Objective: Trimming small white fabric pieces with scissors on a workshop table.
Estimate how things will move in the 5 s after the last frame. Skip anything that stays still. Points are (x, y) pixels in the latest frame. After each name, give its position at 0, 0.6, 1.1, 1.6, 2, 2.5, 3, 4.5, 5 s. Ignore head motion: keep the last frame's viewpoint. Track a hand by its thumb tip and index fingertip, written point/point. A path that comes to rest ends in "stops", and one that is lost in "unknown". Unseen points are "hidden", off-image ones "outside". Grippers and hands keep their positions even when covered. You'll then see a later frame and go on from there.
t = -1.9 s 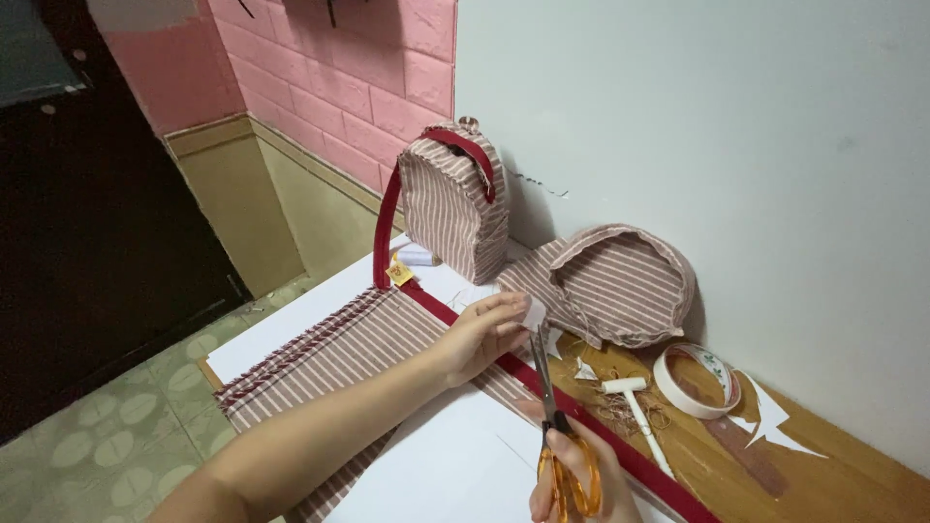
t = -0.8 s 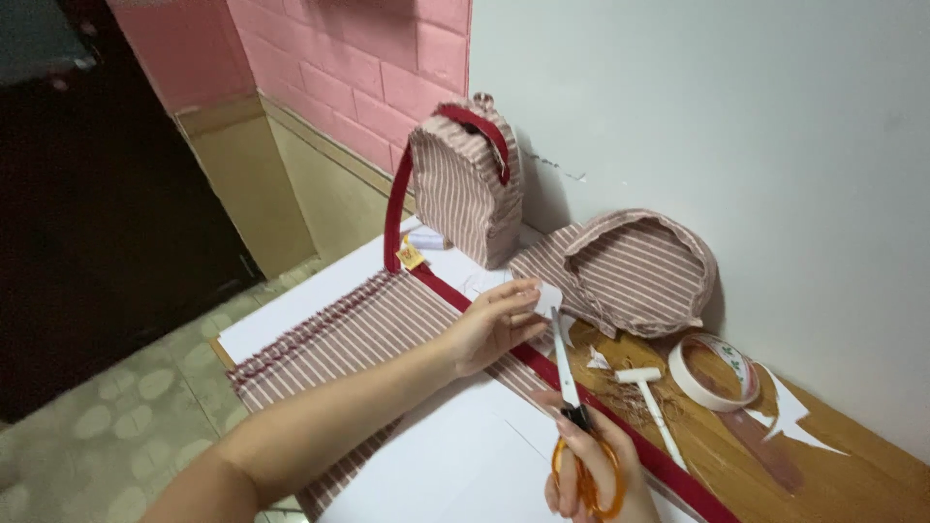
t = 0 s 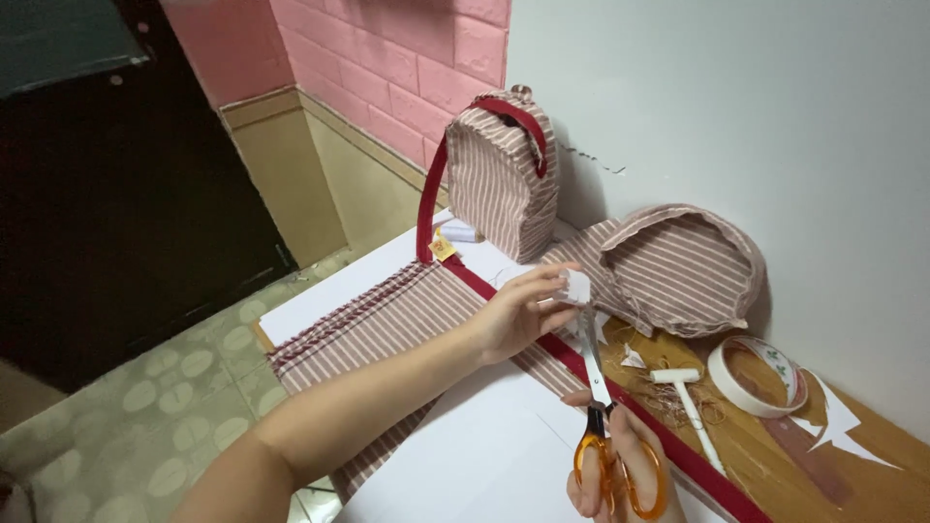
right hand: (615, 408)/(565, 400) (610, 409)/(565, 404) (603, 408)/(561, 401) (583, 409)/(558, 402) (570, 416)/(555, 404) (572, 416)/(554, 409) (598, 410)/(555, 407) (596, 407)/(555, 405) (587, 410)/(554, 404)

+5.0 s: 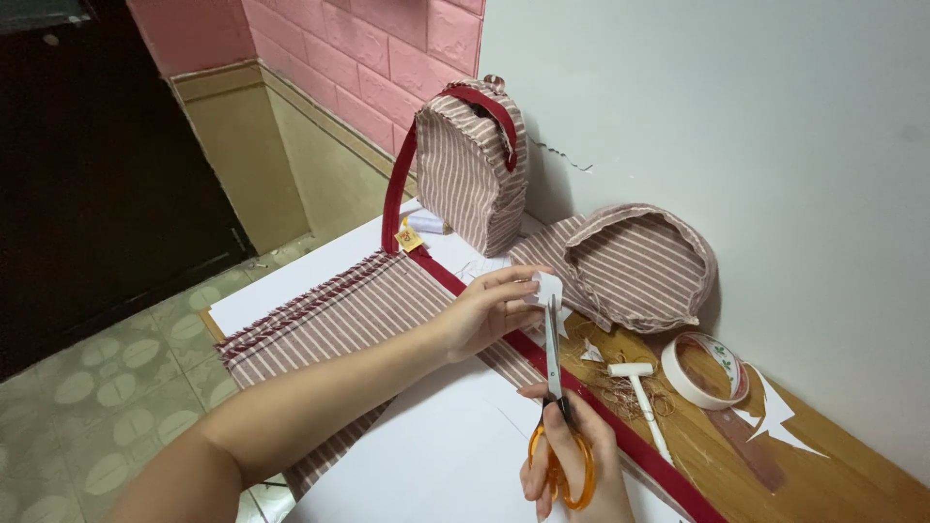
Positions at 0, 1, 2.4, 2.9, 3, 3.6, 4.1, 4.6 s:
small folded white piece: (548, 289) (543, 285) (542, 284) (538, 281) (537, 278) (533, 276) (536, 270) (542, 278)
left hand: (537, 288)/(552, 272) (530, 281)/(544, 264) (530, 285)/(539, 263) (530, 291)/(534, 260) (528, 286)/(532, 258) (523, 270)/(537, 269) (529, 287)/(541, 258) (531, 288)/(546, 267)
right hand: (551, 400)/(519, 394) (536, 407)/(513, 387) (554, 401)/(515, 386) (541, 402)/(510, 385) (537, 404)/(511, 384) (551, 405)/(512, 386) (573, 402)/(513, 387) (567, 398)/(516, 384)

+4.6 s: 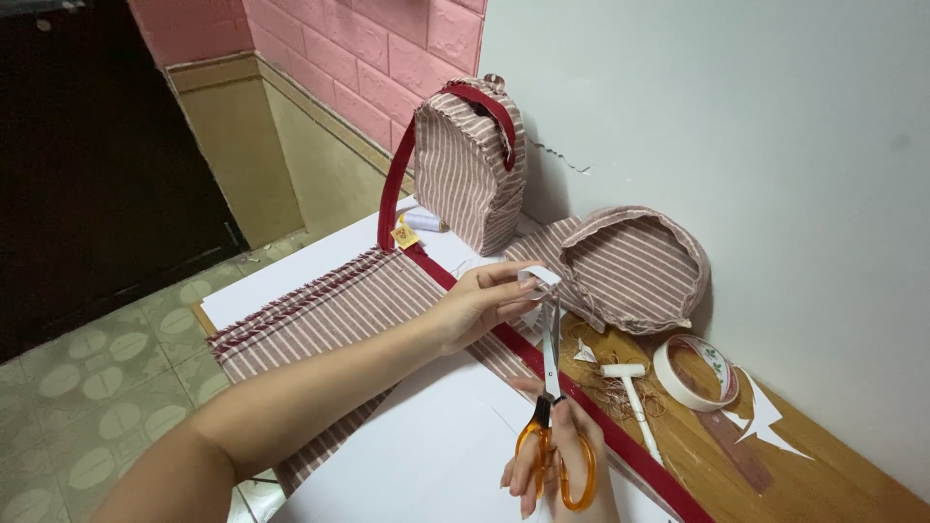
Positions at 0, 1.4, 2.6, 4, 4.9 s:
right hand: (564, 398)/(513, 383) (552, 396)/(515, 373) (543, 404)/(510, 377) (533, 403)/(508, 378) (549, 401)/(510, 379)

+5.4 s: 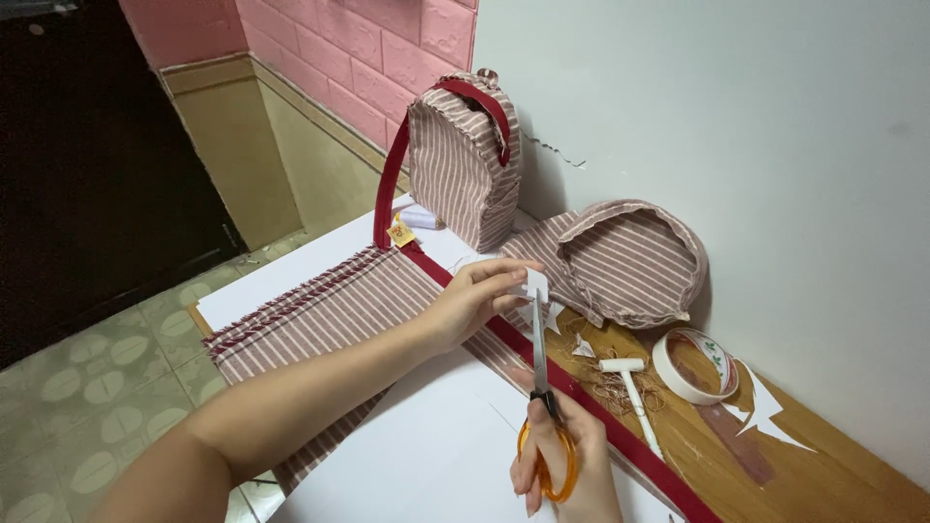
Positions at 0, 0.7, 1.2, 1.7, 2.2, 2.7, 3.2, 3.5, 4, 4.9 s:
orange-handled scissors: (542, 394) (547, 393) (544, 394) (543, 395) (592, 381) (641, 397) outside outside outside outside
small folded white piece: (535, 285) (541, 281) (537, 280) (529, 270) (523, 275) (535, 289) (571, 326) (561, 351) (597, 434) (582, 400)
left hand: (525, 279)/(543, 269) (522, 277)/(542, 267) (525, 279)/(542, 262) (519, 267)/(527, 265) (515, 261)/(529, 256) (530, 284)/(540, 270) (571, 331)/(582, 310) (566, 361)/(581, 341) (593, 459)/(625, 419) (578, 393)/(606, 366)
right hand: (535, 397)/(505, 376) (541, 396)/(516, 368) (537, 397)/(509, 372) (546, 399)/(513, 373) (576, 378)/(593, 338) (594, 394)/(655, 352) outside outside outside/(670, 508) (575, 427)/(599, 384)

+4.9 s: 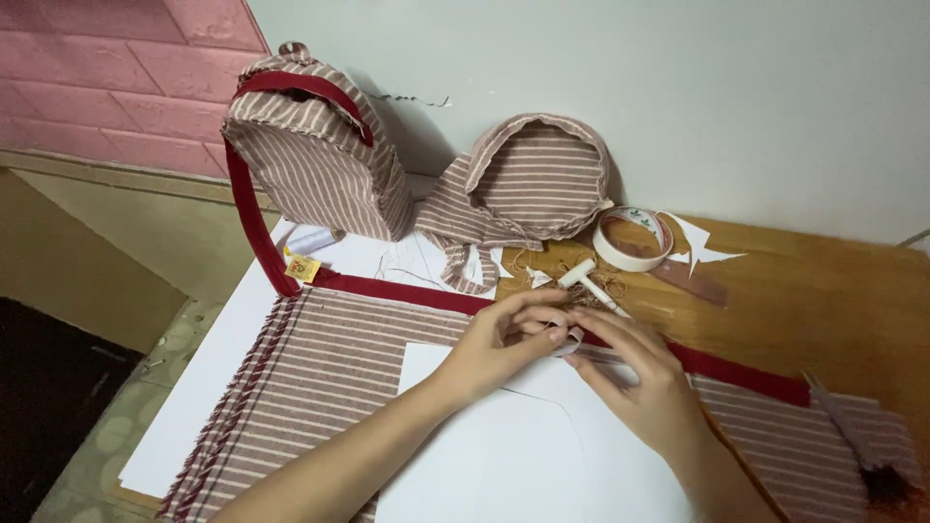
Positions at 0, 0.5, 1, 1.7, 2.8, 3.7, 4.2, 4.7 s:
small folded white piece: (565, 338) (574, 328) (584, 318) (577, 317) (581, 329) stops
left hand: (560, 336)/(569, 296) (573, 356)/(568, 292) (566, 349)/(561, 286) (556, 329)/(555, 291) (568, 351)/(568, 310) stops
right hand: (570, 364)/(572, 316) (585, 355)/(597, 312) (596, 338)/(613, 302) (592, 343)/(607, 302) (578, 358)/(610, 291) (577, 362)/(615, 290) (589, 358)/(612, 300) (598, 352)/(619, 300)

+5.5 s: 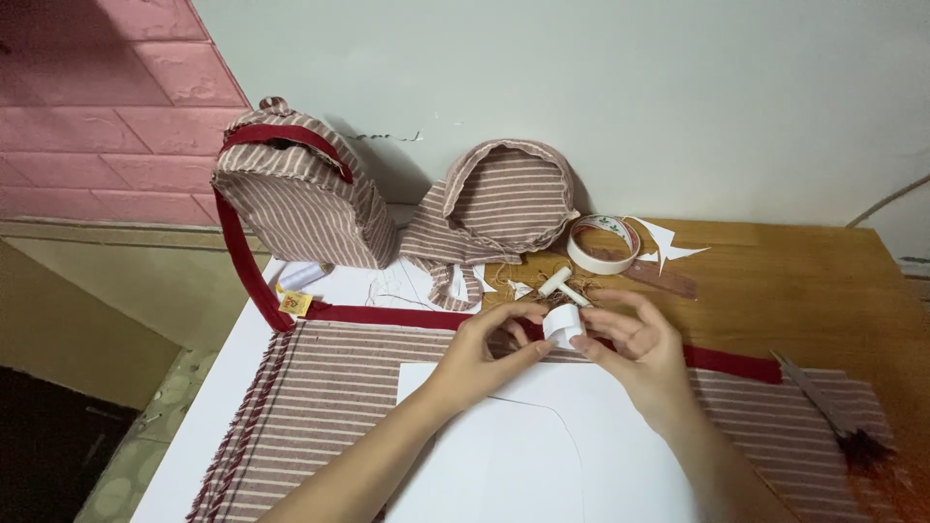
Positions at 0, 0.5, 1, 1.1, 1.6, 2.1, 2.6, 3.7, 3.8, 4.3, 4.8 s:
small folded white piece: (562, 325) (568, 326) (562, 335) (560, 330) (561, 327) (562, 334) (551, 343) stops
left hand: (551, 352)/(548, 310) (549, 343)/(550, 332) (546, 334)/(547, 347) (544, 334)/(547, 341) (543, 342)/(549, 325) (548, 347)/(551, 316) (549, 347)/(557, 311) (551, 348)/(553, 309) (551, 349)/(552, 309) (555, 360)/(553, 309) (558, 357)/(557, 312)
right hand: (572, 350)/(598, 290) (583, 345)/(599, 295) (576, 358)/(586, 295) (585, 354)/(589, 288) (569, 355)/(577, 305) (574, 352)/(575, 318) (567, 357)/(563, 330) (571, 355)/(582, 304) stops

